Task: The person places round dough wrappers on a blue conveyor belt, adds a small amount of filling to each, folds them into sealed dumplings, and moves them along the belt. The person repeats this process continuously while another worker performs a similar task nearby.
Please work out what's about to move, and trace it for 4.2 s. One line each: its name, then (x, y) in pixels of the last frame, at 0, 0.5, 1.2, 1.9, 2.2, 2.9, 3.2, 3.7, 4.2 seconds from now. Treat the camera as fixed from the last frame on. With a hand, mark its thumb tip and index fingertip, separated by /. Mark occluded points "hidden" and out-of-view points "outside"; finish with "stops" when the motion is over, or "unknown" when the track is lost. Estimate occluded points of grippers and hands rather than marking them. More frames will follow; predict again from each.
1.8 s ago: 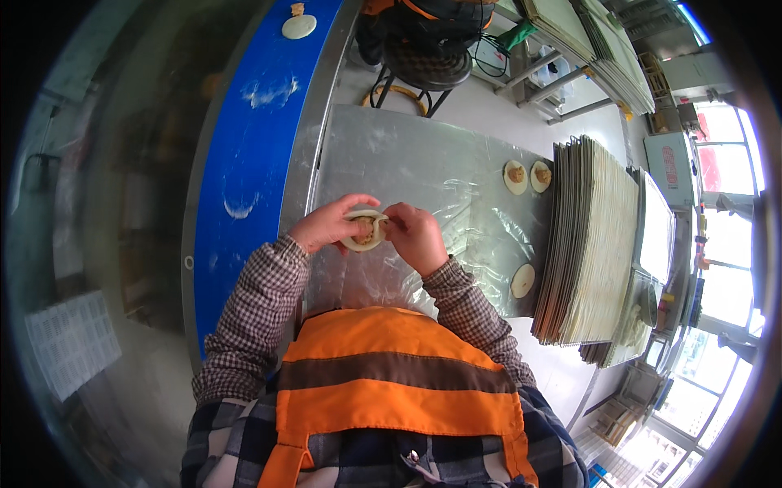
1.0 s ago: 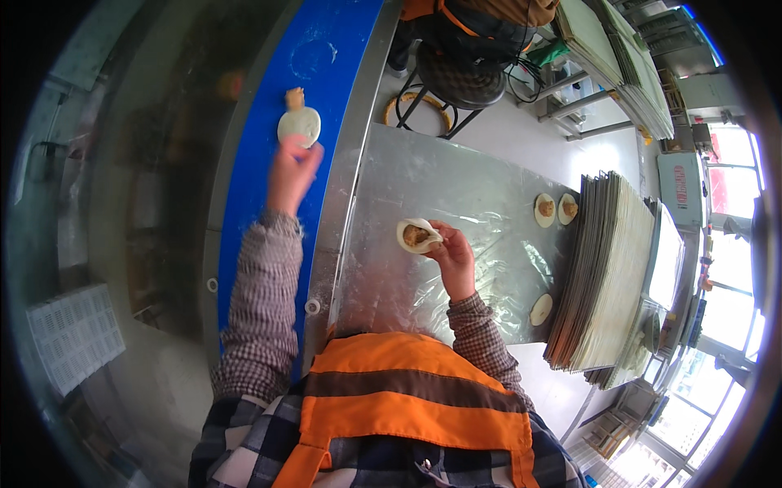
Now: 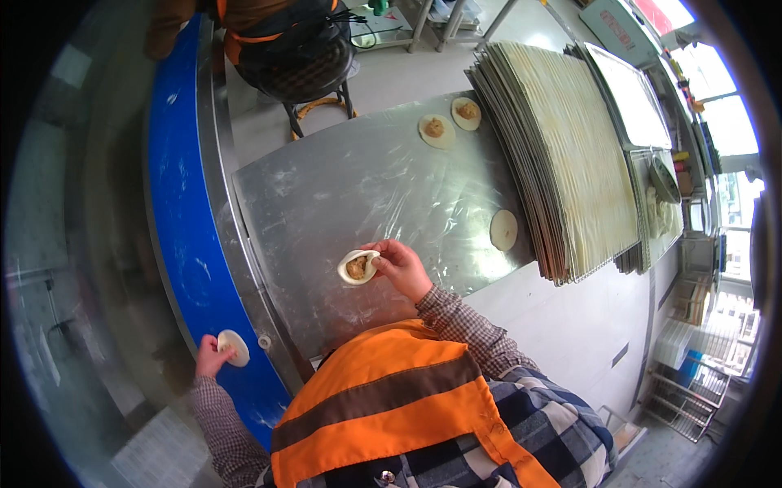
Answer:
filled dough dumpling: (358, 266) (463, 242) (454, 220) (329, 273) (317, 282) (300, 279) (304, 282) (307, 290) (311, 288)
round dough wrapper with filling: (232, 349) (364, 244) (475, 162) stops
left hand: (233, 352)/(218, 345) (348, 246)/(341, 230) (456, 216)/(452, 203) (322, 267)/(326, 252) (314, 274)/(322, 262) (273, 256)/(307, 263) (273, 258)/(312, 262) (286, 274)/(314, 269) (294, 257)/(316, 267)
right hand: (374, 257)/(373, 254) (479, 239)/(478, 234) (474, 217)/(476, 211) (339, 263)/(339, 259) (323, 273)/(319, 264) (315, 276)/(310, 267) (321, 279)/(316, 270) stops

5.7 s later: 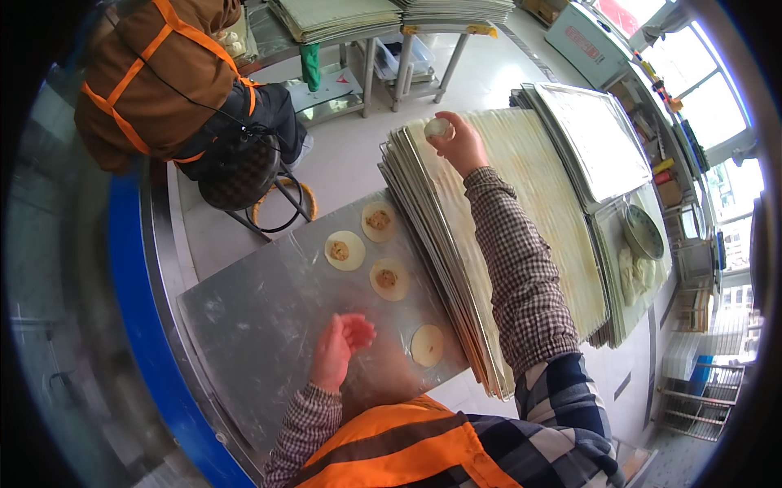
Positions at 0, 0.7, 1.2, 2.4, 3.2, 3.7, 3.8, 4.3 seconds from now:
filled dough dumpling: hidden hidden (100, 198) (108, 298) (130, 397) (146, 467) (161, 472) (204, 463)
left hand: (330, 309)/(360, 309) (314, 341)/(335, 345) (310, 358)/(325, 360) (137, 264)/(133, 266) (176, 369)/(169, 357) (192, 419)/(188, 398) (198, 423)/(201, 401) (240, 419)/(238, 398)
right hand: (427, 143)/(434, 120) (440, 246)/(447, 205) (387, 276)/(394, 256) (424, 405)/(429, 399) (372, 380)/(374, 371) (246, 389)/(244, 379) (223, 397)/(221, 386) (239, 407)/(238, 400)

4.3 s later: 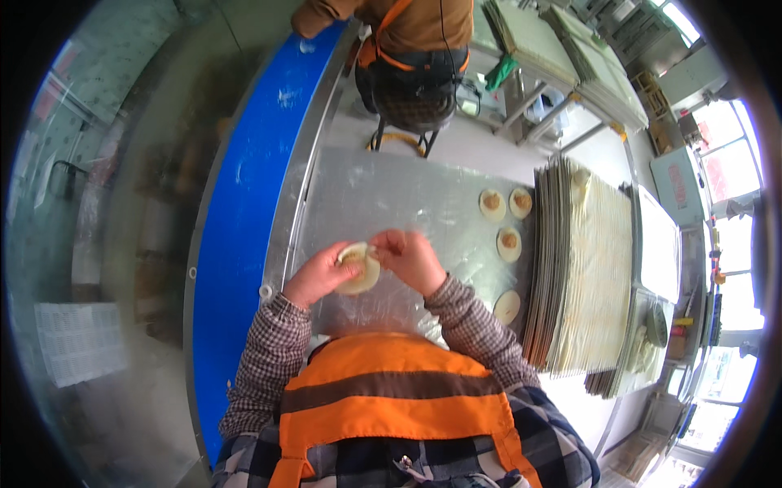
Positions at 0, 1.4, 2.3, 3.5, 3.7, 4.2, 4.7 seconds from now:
filled dough dumpling: (357, 268) (325, 273) (333, 270) (341, 268) (340, 267) (327, 268) (317, 272)
left hand: (361, 268)/(363, 251) (353, 272)/(359, 263) (354, 264)/(362, 256) (334, 232)/(359, 258) (334, 235)/(362, 253) (329, 238)/(350, 254) (321, 240)/(348, 256)
right hand: (374, 255)/(376, 249) (359, 264)/(360, 257) (369, 271)/(370, 265) (366, 269)/(366, 259) (366, 270)/(366, 261) (358, 267)/(358, 256) (349, 274)/(349, 261)

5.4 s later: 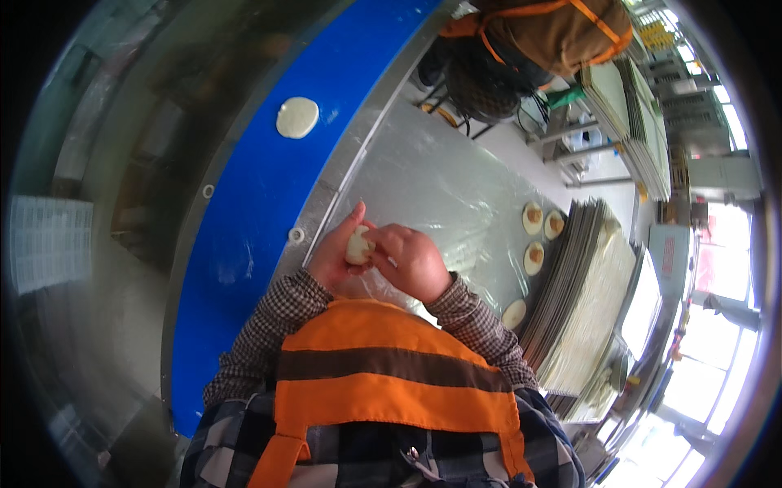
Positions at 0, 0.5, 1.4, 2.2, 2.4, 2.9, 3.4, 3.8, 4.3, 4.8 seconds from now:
filled dough dumpling: (358, 246) (252, 284) (234, 303) (501, 282) (505, 289) (522, 290) (591, 289) (633, 252) (624, 241) (627, 242)
plain round dough wrapper: (297, 117) (255, 186) (337, 223) (498, 279) stops
left hand: (355, 203)/(371, 235) (229, 264)/(249, 272) (201, 273)/(230, 286) (488, 243)/(493, 262) (492, 252)/(496, 267) (510, 257)/(509, 268) (584, 259)/(585, 257) (587, 264)/(602, 242) (581, 255)/(592, 234) (585, 256)/(595, 236)
right hand: (375, 255)/(373, 241) (261, 185)/(266, 162) (335, 227)/(332, 207) (495, 299)/(510, 277) (503, 301)/(510, 291) (519, 296)/(521, 293) (579, 296)/(597, 278) (623, 250)/(634, 245) (614, 240)/(627, 233) (613, 230)/(620, 222)

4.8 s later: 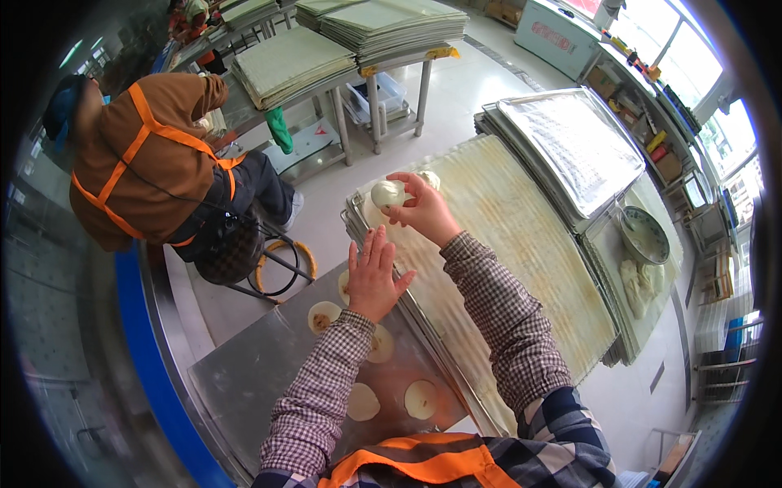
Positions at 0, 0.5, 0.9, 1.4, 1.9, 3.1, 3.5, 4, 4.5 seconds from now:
filled dough dumpling: (387, 194) (382, 210) stops
left hand: (411, 271)/(393, 239) (411, 271)/(400, 244) (410, 270)/(400, 243) (327, 372)/(324, 365) (270, 444)/(272, 437) (244, 440)/(239, 421) (266, 445)/(264, 433) (253, 427)/(243, 413) (274, 439)/(261, 421)
right hand: (387, 213)/(390, 182) (409, 201)/(420, 161) (421, 195)/(434, 166) (492, 347)/(507, 318) (326, 433)/(321, 419) (307, 452)/(307, 432) (345, 436)/(341, 438) (316, 423)/(313, 421) (320, 424)/(318, 423)

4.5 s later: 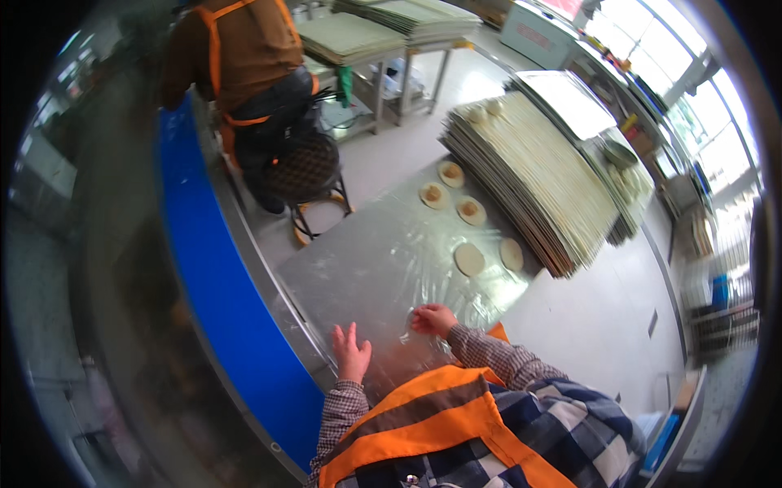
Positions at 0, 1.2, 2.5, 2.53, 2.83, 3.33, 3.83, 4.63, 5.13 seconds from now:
round dough wrapper with filling: (434, 195) (434, 195) (434, 195) (434, 195) (434, 195) (434, 195) (436, 199) (400, 268) (377, 303)
left hand: (369, 343)/(354, 323) (376, 345)/(365, 327) (356, 324)/(339, 310) (356, 324)/(339, 311) (356, 324)/(350, 315) (418, 205)/(401, 194) (436, 215)/(421, 199) (402, 274)/(397, 259) (376, 294)/(375, 288)
right hand: (420, 310)/(415, 312) (423, 307)/(418, 309) (422, 295)/(418, 299) (423, 291)/(419, 296) (429, 275)/(425, 280) (457, 192)/(454, 190) (439, 199)/(436, 193) (402, 251)/(397, 246) (384, 287)/(380, 282)

